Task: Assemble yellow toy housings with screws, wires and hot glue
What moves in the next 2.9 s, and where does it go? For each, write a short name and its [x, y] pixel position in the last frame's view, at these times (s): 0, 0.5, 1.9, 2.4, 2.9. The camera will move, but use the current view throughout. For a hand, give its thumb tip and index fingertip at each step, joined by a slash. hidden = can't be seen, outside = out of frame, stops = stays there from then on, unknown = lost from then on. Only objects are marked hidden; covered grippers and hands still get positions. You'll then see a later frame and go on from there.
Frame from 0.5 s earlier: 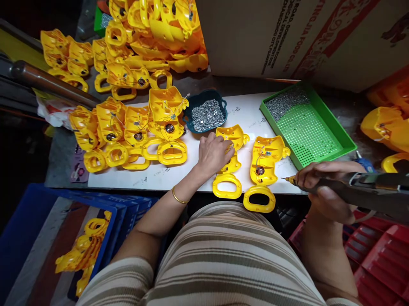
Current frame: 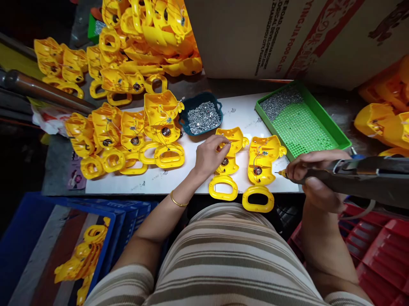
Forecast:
grey electric screwdriver: [358, 179] [350, 178] [357, 171] [362, 172] outside
yellow toy housing with loop handle: [227, 162] [231, 163] [230, 157] [232, 157] [236, 156]
right hand: [306, 180]/[304, 159] [298, 177]/[304, 155] [317, 177]/[321, 143] [331, 173]/[339, 148] [388, 131]/[374, 123]

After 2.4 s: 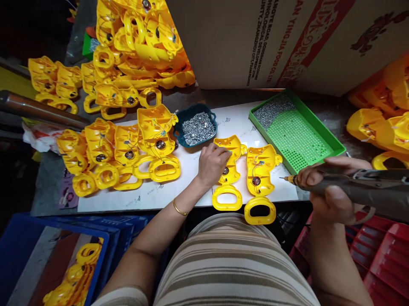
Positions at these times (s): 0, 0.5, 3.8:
grey electric screwdriver: [358, 186] outside [273, 126]
right hand: [327, 187]/[333, 161] [378, 143]/[364, 134] [229, 146]/[237, 138]

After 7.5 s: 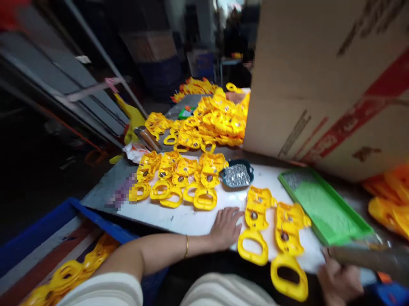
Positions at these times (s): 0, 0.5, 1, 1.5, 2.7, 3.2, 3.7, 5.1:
grey electric screwdriver: [367, 257] [398, 264] stops
yellow toy housing with loop handle: [255, 219] [255, 219] [255, 219] [255, 219] [248, 212] [258, 218] [258, 218] [251, 213]
yellow toy housing with loop handle: [288, 240] [288, 240] [288, 240] [288, 240] [280, 236] [283, 237] [283, 237] [274, 235]
left hand: [237, 227]/[241, 215] [239, 222]/[241, 211] [237, 219]/[239, 209] [236, 214]/[238, 205] [225, 238]/[238, 226] unknown
right hand: [330, 244]/[333, 243] [335, 263]/[334, 258] [336, 262]/[341, 248] [337, 261]/[341, 245] [274, 269]/[275, 254] outside/[316, 287] outside unknown

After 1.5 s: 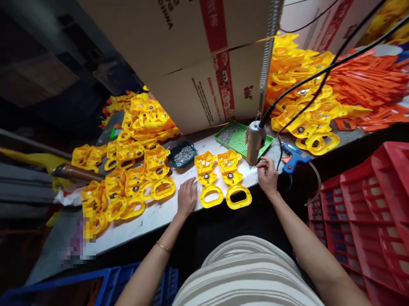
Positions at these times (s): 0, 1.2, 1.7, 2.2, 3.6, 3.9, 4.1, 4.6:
grey electric screwdriver: [254, 143] [254, 143] [254, 143] [254, 143] [254, 143] [254, 143] [254, 143] [263, 136]
yellow toy housing with loop handle: [232, 177] [223, 177] [220, 175] [220, 175] [226, 181] [225, 181] [225, 180] [228, 175]
left hand: [194, 185]/[195, 178] [193, 207]/[198, 192] unknown
right hand: [263, 170]/[261, 159] [230, 201]/[226, 191] [243, 200]/[238, 188] [259, 193]/[256, 181] unknown

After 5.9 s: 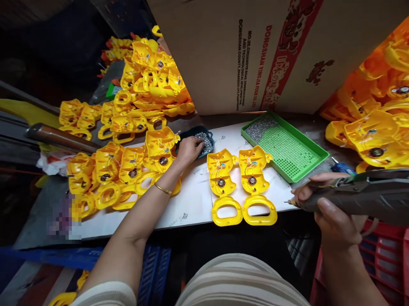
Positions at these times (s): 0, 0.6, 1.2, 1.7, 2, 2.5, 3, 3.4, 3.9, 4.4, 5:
grey electric screwdriver: [361, 196] [358, 204] [352, 218] [342, 219] [345, 222] [343, 221] [344, 193] [325, 178] [326, 179] [327, 180] [322, 203]
small silver screw: hidden [228, 169] [262, 203] [265, 205] [264, 206] [266, 209] [270, 186] hidden hidden hidden hidden
left hand: [203, 143]/[204, 143] [227, 168]/[226, 168] [260, 206]/[263, 203] [263, 210]/[266, 208] [262, 210]/[266, 208] [266, 213]/[267, 210] [269, 235]/[270, 204] [262, 220]/[271, 208] [263, 225]/[272, 208] [261, 231]/[270, 215] [203, 148]/[203, 145]

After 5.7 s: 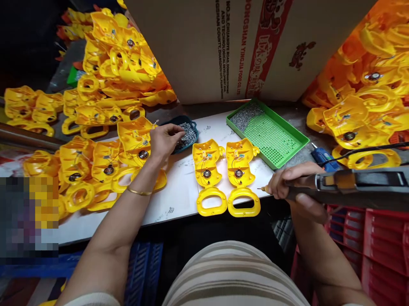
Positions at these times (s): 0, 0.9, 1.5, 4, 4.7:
grey electric screwdriver: [348, 188] [312, 181] [308, 177] [299, 184] hidden
small silver screw: [184, 133] [241, 189] [237, 188] hidden hidden
left hand: [187, 134]/[185, 133] [242, 193]/[244, 177] [246, 195]/[246, 172] [212, 172]/[208, 163] [184, 144]/[184, 145]
right hand: [298, 198]/[289, 177] [304, 192]/[293, 176] [295, 192]/[278, 170] [314, 196]/[295, 186] unknown

